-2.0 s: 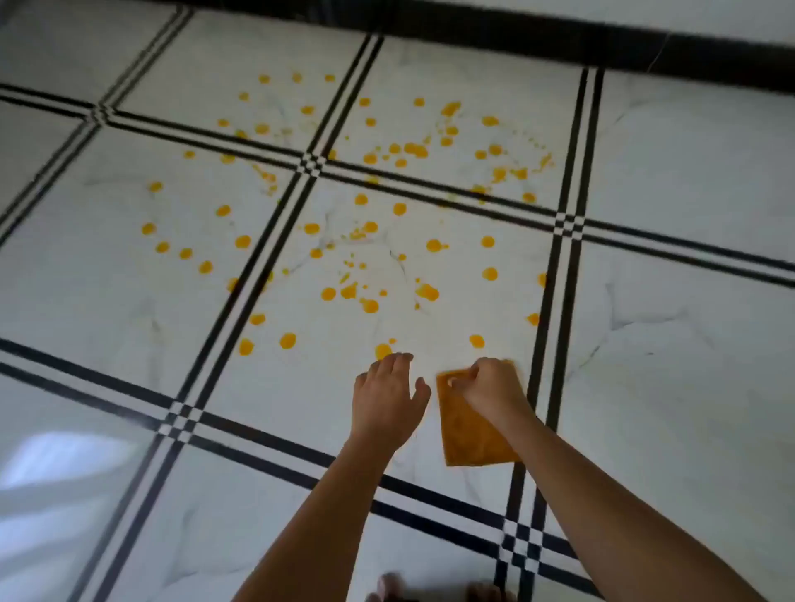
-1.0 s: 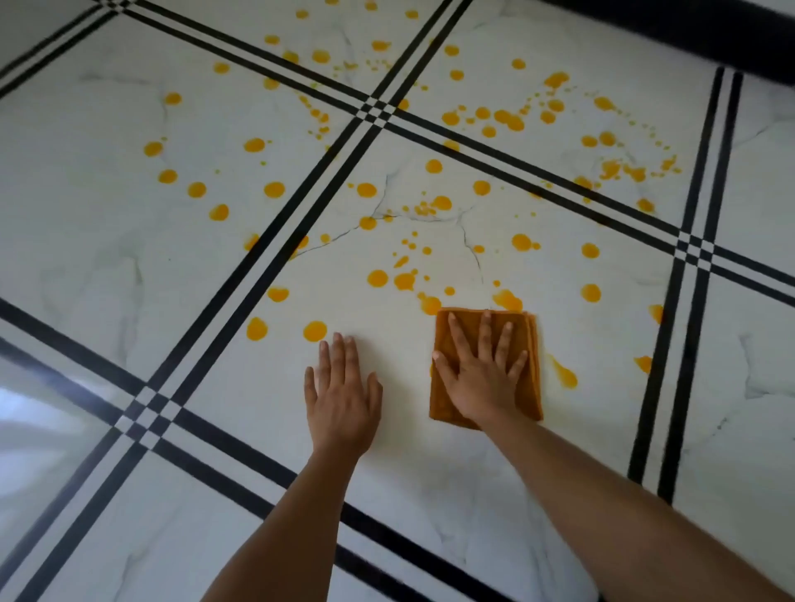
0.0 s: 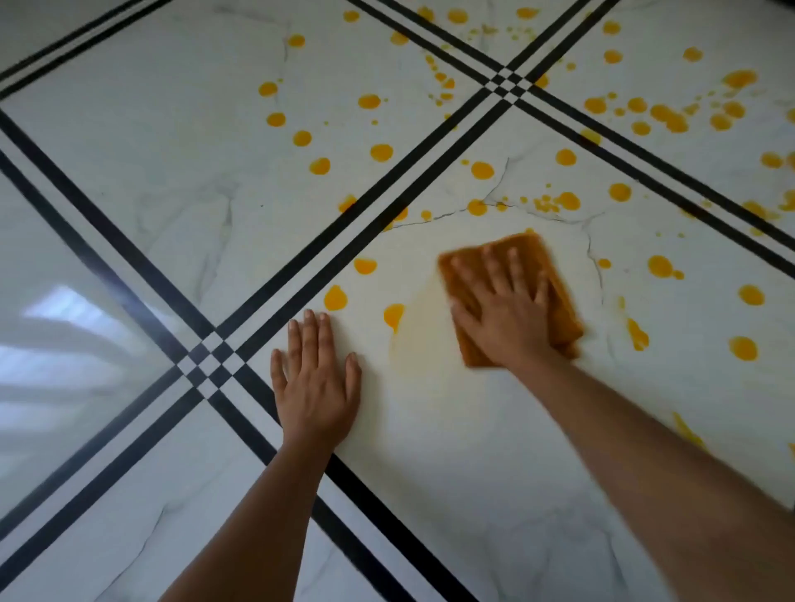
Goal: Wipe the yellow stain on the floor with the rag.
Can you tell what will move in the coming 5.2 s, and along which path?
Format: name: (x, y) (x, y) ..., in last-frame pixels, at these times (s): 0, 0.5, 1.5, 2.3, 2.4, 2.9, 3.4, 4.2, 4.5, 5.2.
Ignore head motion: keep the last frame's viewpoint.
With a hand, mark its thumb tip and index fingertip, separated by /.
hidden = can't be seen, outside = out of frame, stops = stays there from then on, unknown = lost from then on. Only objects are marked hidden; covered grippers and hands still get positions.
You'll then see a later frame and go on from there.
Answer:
orange rag: (509, 300) (383, 312) (407, 313) (603, 259) (626, 284) (694, 262) (760, 426) outside outside outside
left hand: (351, 354)/(317, 311) (281, 351)/(239, 314) (323, 344)/(288, 301) (508, 290)/(473, 244) (528, 289)/(493, 244) (588, 340)/(556, 294) (635, 384)/(597, 335) (757, 304)/(701, 257) outside outside
right hand: (451, 300)/(458, 254) (344, 337)/(321, 295) (365, 332)/(346, 287) (551, 266)/(543, 228) (581, 313)/(555, 269) (645, 259)/(646, 225) (699, 440)/(681, 385) (782, 281)/(777, 246) outside outside

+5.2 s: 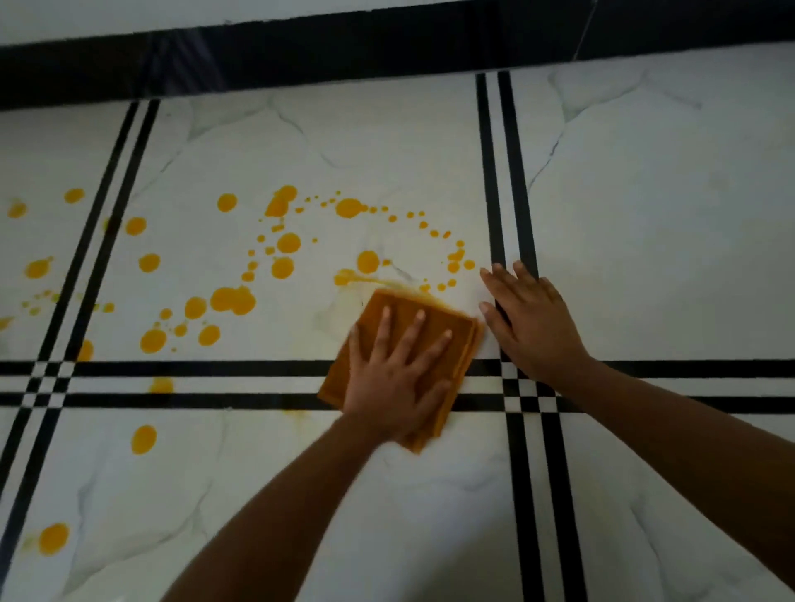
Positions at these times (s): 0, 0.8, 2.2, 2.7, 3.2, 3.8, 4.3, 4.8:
orange rag: (401, 369) (374, 304) (372, 252) (261, 229) (186, 232) (229, 303) (206, 284) (114, 257)
left hand: (447, 376)/(442, 323) (416, 303)/(410, 258) (404, 265)/(407, 226) (299, 219)/(283, 184) (222, 214)/(202, 188) (265, 302)/(264, 261) (171, 282)/(149, 257) (78, 346)/(55, 331)
right hand: (489, 304)/(486, 267) (474, 245)/(488, 224) (459, 191)/(456, 170) (346, 198)/(348, 177) (294, 213)/(304, 187) (295, 240)/(304, 221) (203, 264)/(240, 239) (82, 271)/(106, 264)

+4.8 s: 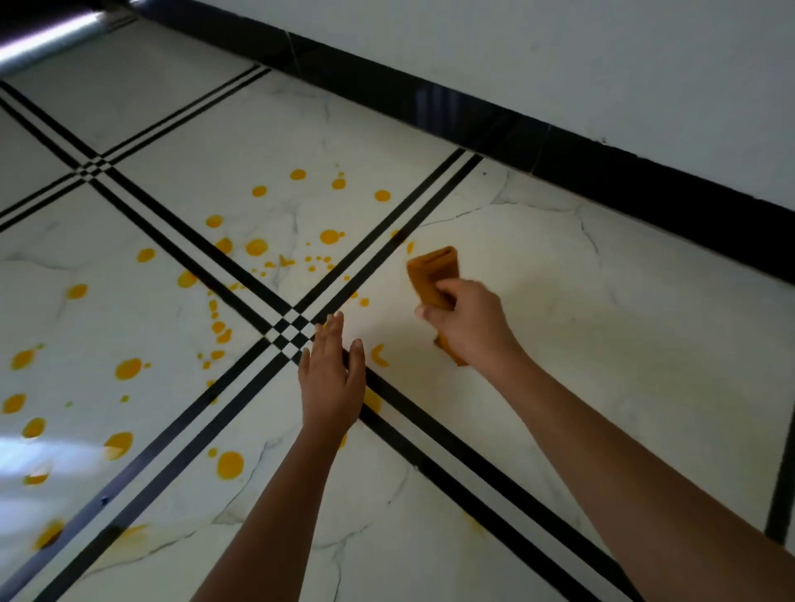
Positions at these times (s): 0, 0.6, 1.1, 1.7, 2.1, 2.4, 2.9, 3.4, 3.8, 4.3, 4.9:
orange rag: (439, 299) (394, 355) (392, 474) (504, 568) (624, 440) (678, 471) (706, 415) (503, 495) (426, 477) (368, 472) (169, 564)
left hand: (355, 340)/(337, 309) (268, 444)/(248, 399) (294, 519)/(261, 471) (408, 599)/(355, 538) (505, 511)/(468, 451) (536, 488)/(503, 431) (583, 464)/(551, 407) (394, 521)/(372, 456) (279, 520)/(259, 454) (409, 466)/(369, 407) (215, 563)/(199, 486)
right hand: (414, 299)/(423, 296) (341, 370)/(351, 328) (357, 519)/(330, 471) outside/(444, 564) (576, 463)/(556, 409) (634, 502)/(602, 445) (648, 409)/(657, 363) (455, 506)/(456, 455) (376, 470)/(391, 413) (464, 436)/(465, 400) (248, 458)/(253, 416)

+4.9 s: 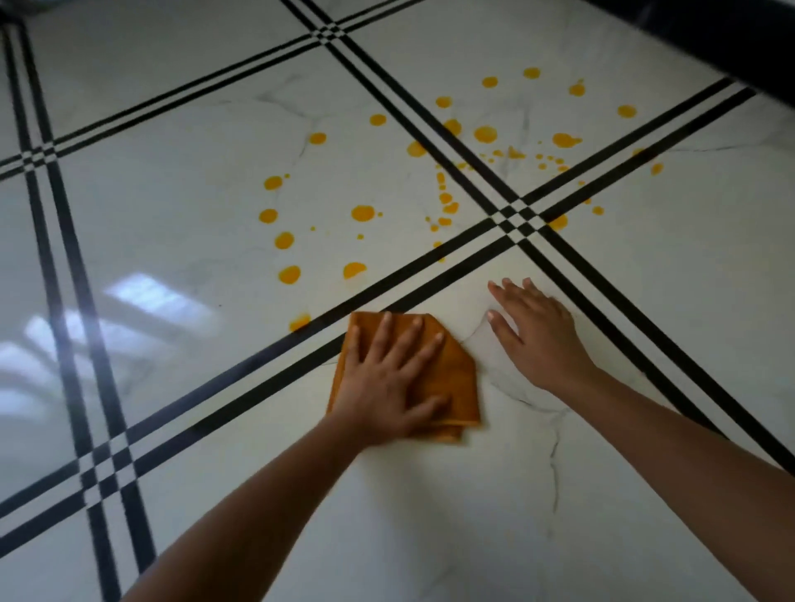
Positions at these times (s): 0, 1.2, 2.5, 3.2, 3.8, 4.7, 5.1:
orange rag: (405, 376) (365, 429) (656, 435) hidden hidden hidden hidden
left hand: (445, 389)/(438, 322) (413, 425)/(377, 361) (711, 465)/(716, 390) unknown
right hand: (490, 311)/(489, 280) (503, 384)/(507, 341) (751, 381)/(757, 361) unknown

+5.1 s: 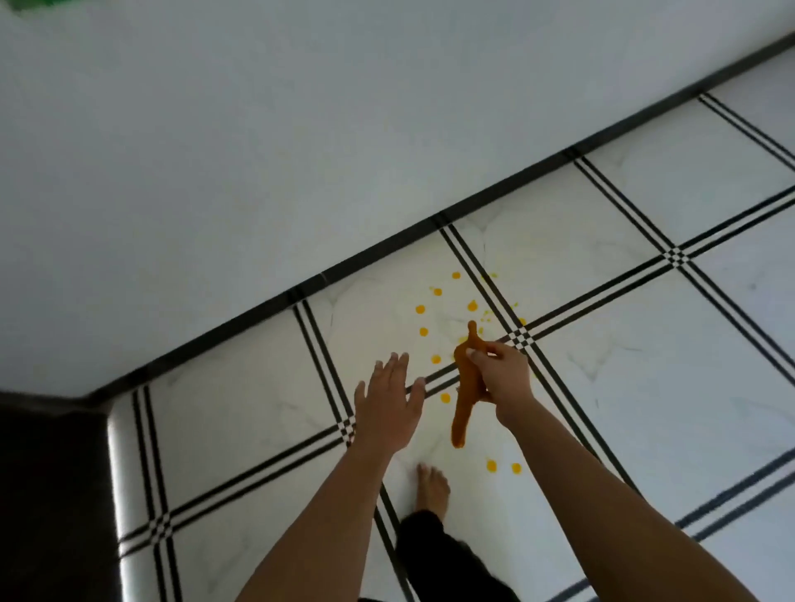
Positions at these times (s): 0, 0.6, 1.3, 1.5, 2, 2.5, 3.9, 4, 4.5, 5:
orange rag: (468, 381) (436, 349) (458, 300) (474, 294) (459, 275) (467, 281) (480, 334) (480, 329) (517, 330) (543, 413)
left hand: (418, 378)/(403, 352) (410, 332)/(407, 318) (418, 288)/(417, 274) (430, 273)/(431, 259) (432, 272)/(432, 257) (431, 272)/(432, 257) (458, 320)/(452, 302) (463, 323)/(459, 304) (491, 320)/(495, 302) (510, 363)/(519, 347)
right hand: (464, 351)/(466, 346) (423, 336)/(438, 326) (439, 295)/(447, 284) (458, 288)/(466, 279) (441, 274)/(446, 262) (449, 277)/(457, 264) (459, 333)/(464, 317) (463, 329)/(465, 313) (502, 321)/(511, 309) (531, 392)/(549, 391)

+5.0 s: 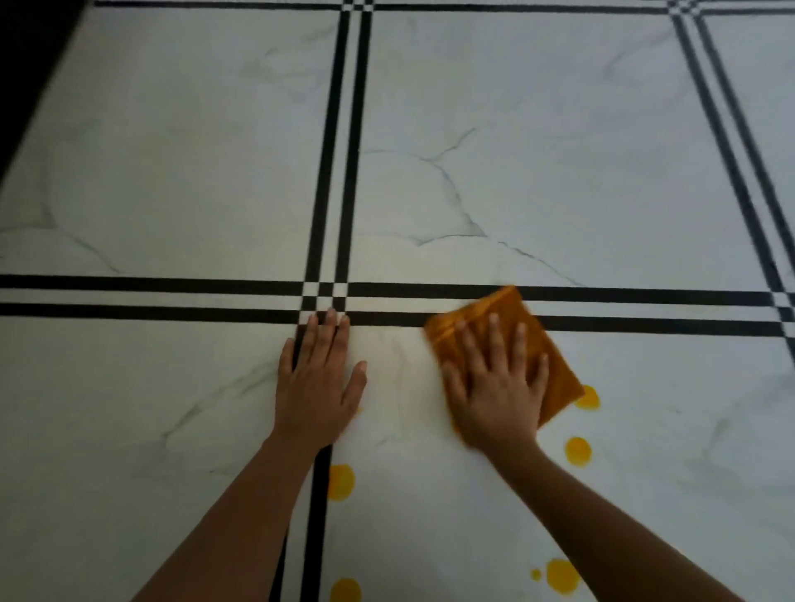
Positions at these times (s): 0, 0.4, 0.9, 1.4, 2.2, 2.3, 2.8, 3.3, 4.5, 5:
orange rag: (503, 366) (567, 435) (598, 451) (584, 459) (366, 439) (340, 523) (408, 518) (529, 566) (531, 504) (629, 459)
left hand: (360, 361)/(342, 318) (445, 373)/(431, 325) (437, 435)/(422, 371) (397, 418)/(387, 360) (252, 513)/(233, 459) (255, 525)/(234, 469) (289, 586)/(271, 526) (412, 582)/(396, 514) (431, 479)/(412, 417) (480, 454)/(470, 392)
right hand: (447, 361)/(462, 320) (514, 440)/(513, 395) (560, 439)/(557, 399) (536, 441)/(573, 396) (334, 442)/(327, 392) (308, 542)/(281, 491) (373, 519)/(379, 459) (502, 585)/(491, 517) (510, 517)/(494, 462) (601, 443)/(623, 404)

